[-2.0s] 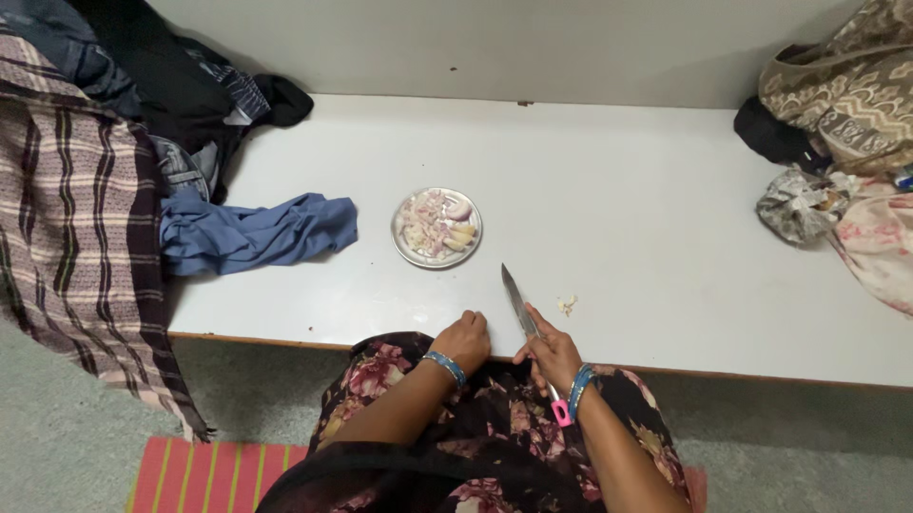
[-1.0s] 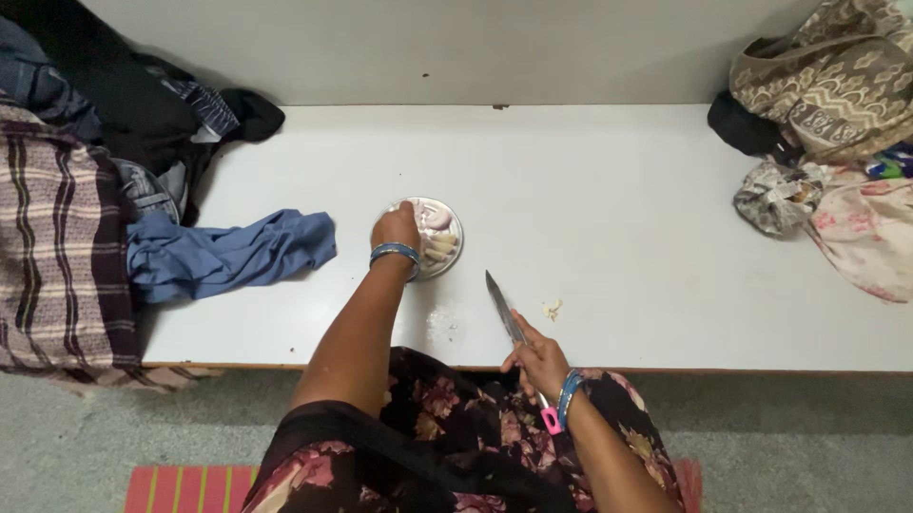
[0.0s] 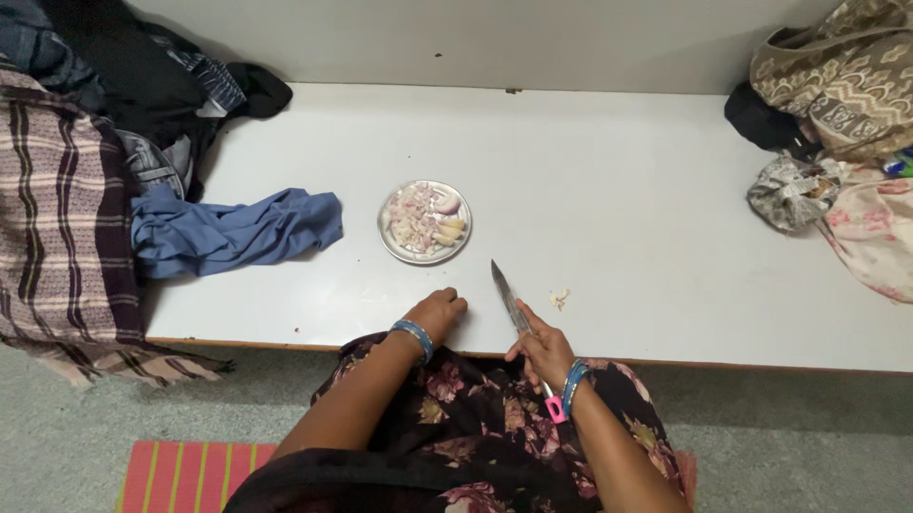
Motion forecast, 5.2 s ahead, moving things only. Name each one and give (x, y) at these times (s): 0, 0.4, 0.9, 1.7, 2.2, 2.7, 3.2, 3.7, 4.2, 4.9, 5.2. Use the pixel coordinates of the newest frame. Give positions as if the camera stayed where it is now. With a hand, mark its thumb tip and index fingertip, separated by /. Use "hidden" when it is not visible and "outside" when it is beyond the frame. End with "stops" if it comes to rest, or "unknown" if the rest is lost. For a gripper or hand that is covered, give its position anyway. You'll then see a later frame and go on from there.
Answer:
knife with pink and white handle: (525, 339) (525, 340) (527, 341) (529, 333) (522, 345) (505, 368) (500, 363) (501, 372) (491, 347) (501, 359) (492, 345)
pale yellowish onion piece: (445, 238) (445, 238) (445, 238) (451, 227) (451, 307) (460, 304) stops
left hand: (449, 318)/(461, 310) (461, 316)/(467, 311) (417, 243)/(425, 239) (449, 236)/(445, 225) (461, 319)/(444, 296) (453, 319)/(454, 288) (457, 313)/(459, 294) stops
right hand: (525, 337)/(521, 300) (526, 338)/(520, 301) (527, 340)/(522, 302) (531, 333)/(526, 295) (523, 342)/(519, 307) (507, 365)/(500, 324) (499, 362)/(490, 320) (496, 366)/(488, 326) (488, 345)/(478, 304) (503, 360)/(495, 321) (492, 343)/(478, 303)

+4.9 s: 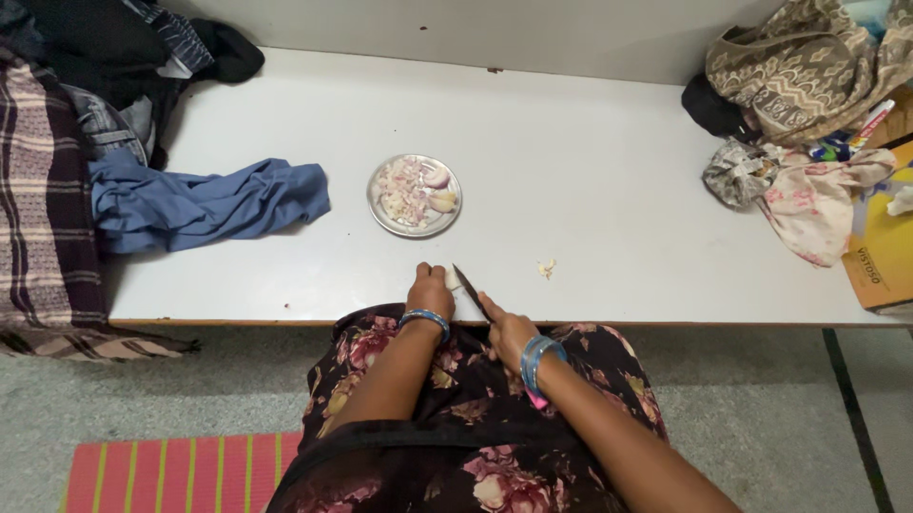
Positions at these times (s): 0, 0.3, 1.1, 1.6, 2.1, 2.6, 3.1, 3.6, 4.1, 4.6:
knife with pink and white handle: (496, 332) (484, 321) (486, 319) (491, 329) (492, 334) (487, 325) (488, 333) (485, 320) (488, 327) (479, 320)
right hand: (500, 333)/(487, 297) (485, 318)/(468, 281) (484, 325)/(471, 283) (491, 335)/(477, 295) (499, 344)/(482, 302) (487, 336)/(473, 291) (491, 348)/(477, 305) (485, 331)/(470, 291) (492, 341)/(472, 300) (478, 331)/(463, 287)

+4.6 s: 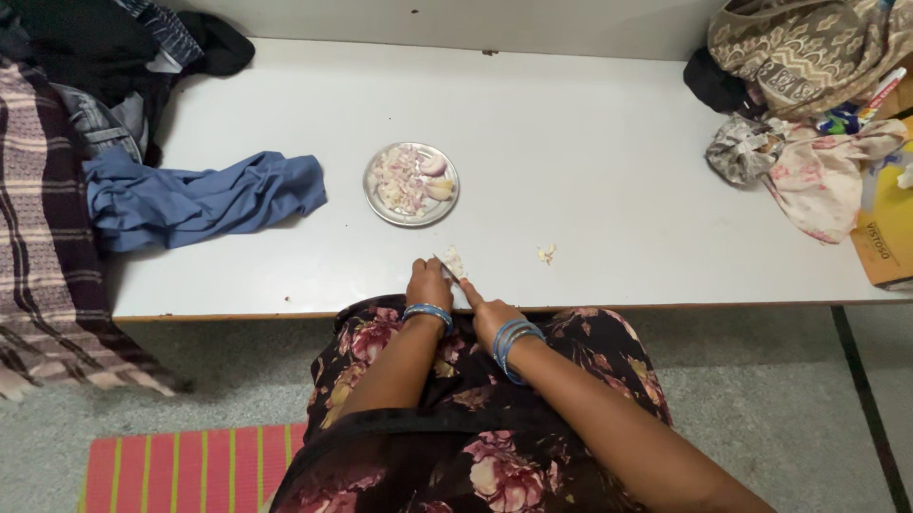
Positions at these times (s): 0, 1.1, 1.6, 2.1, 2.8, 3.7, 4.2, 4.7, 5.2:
knife with pink and white handle: (482, 308) (481, 313) (491, 323) (488, 315) (485, 310) (477, 312) (504, 328) (519, 313) (519, 305)
left hand: (450, 280)/(438, 266) (446, 282)/(437, 272) (443, 283)/(437, 273) (443, 283)/(436, 277) (439, 273)/(434, 273) (431, 276)/(434, 277) (429, 272)/(428, 275) (475, 302)/(429, 252) (456, 276)/(456, 257)
right hand: (482, 319)/(466, 275) (482, 324)/(466, 282) (498, 341)/(480, 298) (489, 328)/(469, 285) (492, 326)/(470, 286) (480, 325)/(462, 282) (502, 323)/(484, 290) (517, 308)/(508, 275) (518, 302)/(510, 268)

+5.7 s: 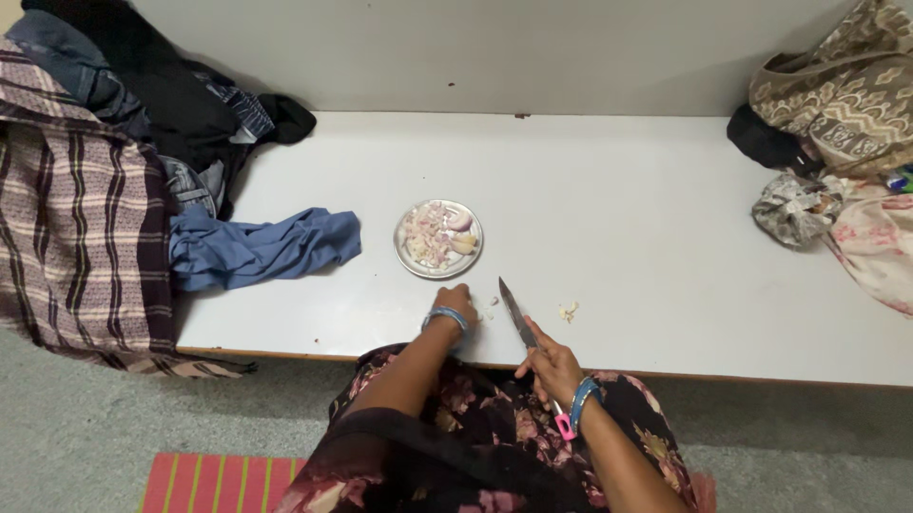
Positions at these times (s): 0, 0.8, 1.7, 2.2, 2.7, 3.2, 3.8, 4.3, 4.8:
left hand: (467, 304)/(466, 293) (438, 225)/(441, 225) (476, 303)/(489, 289) (462, 317)/(468, 296) (484, 326)/(492, 308) (478, 313)/(480, 304) (433, 236)/(437, 232) (460, 305)/(465, 306) (470, 317)/(469, 310)

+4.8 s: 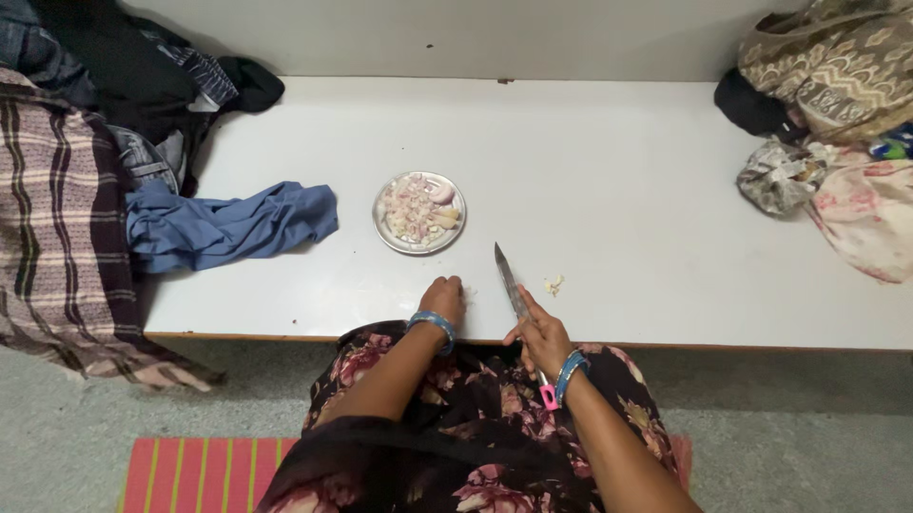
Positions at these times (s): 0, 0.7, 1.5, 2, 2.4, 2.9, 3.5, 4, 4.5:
left hand: (459, 298)/(458, 291) (470, 322)/(473, 302) (426, 253)/(428, 253) (427, 224)/(428, 217) (426, 218)/(425, 211) (451, 207)/(434, 188) (445, 214)/(438, 206) (454, 217)/(438, 206) (447, 191)/(443, 188)

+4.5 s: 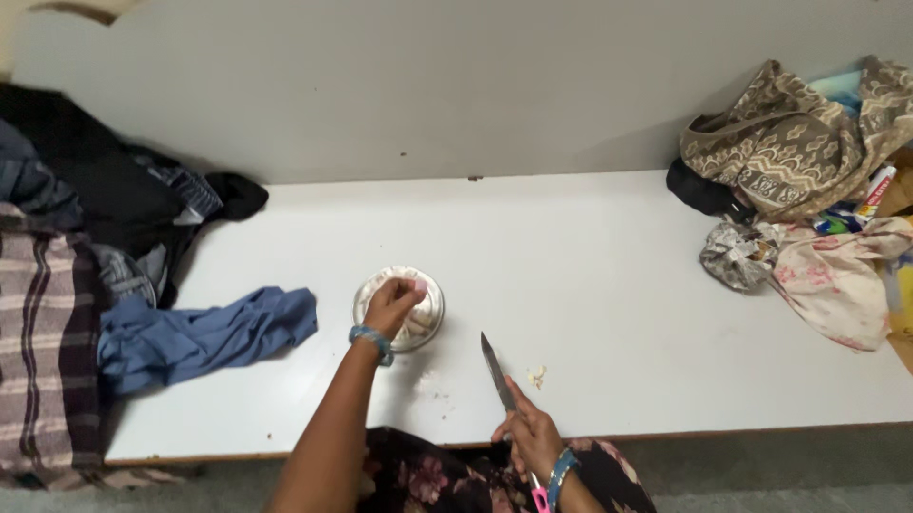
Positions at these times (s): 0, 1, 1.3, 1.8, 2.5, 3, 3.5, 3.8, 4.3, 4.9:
knife with pink and white handle: (512, 419) (493, 448) (489, 457) (479, 436) (481, 445) (489, 453) (483, 445) (489, 455) (481, 434) (490, 447)
purple onion piece: (418, 288) (445, 384) stops
left hand: (420, 291)/(416, 286) (444, 399)/(434, 362) (447, 397)/(444, 373) stops
right hand: (514, 417)/(513, 380) (493, 450)/(487, 406) (484, 454)/(480, 408) (479, 446)/(470, 393) (483, 449)/(472, 400) (492, 457)/(473, 412) (481, 445)/(468, 399) (490, 465)/(477, 416) (485, 444)/(468, 394) (489, 455)/(474, 407)

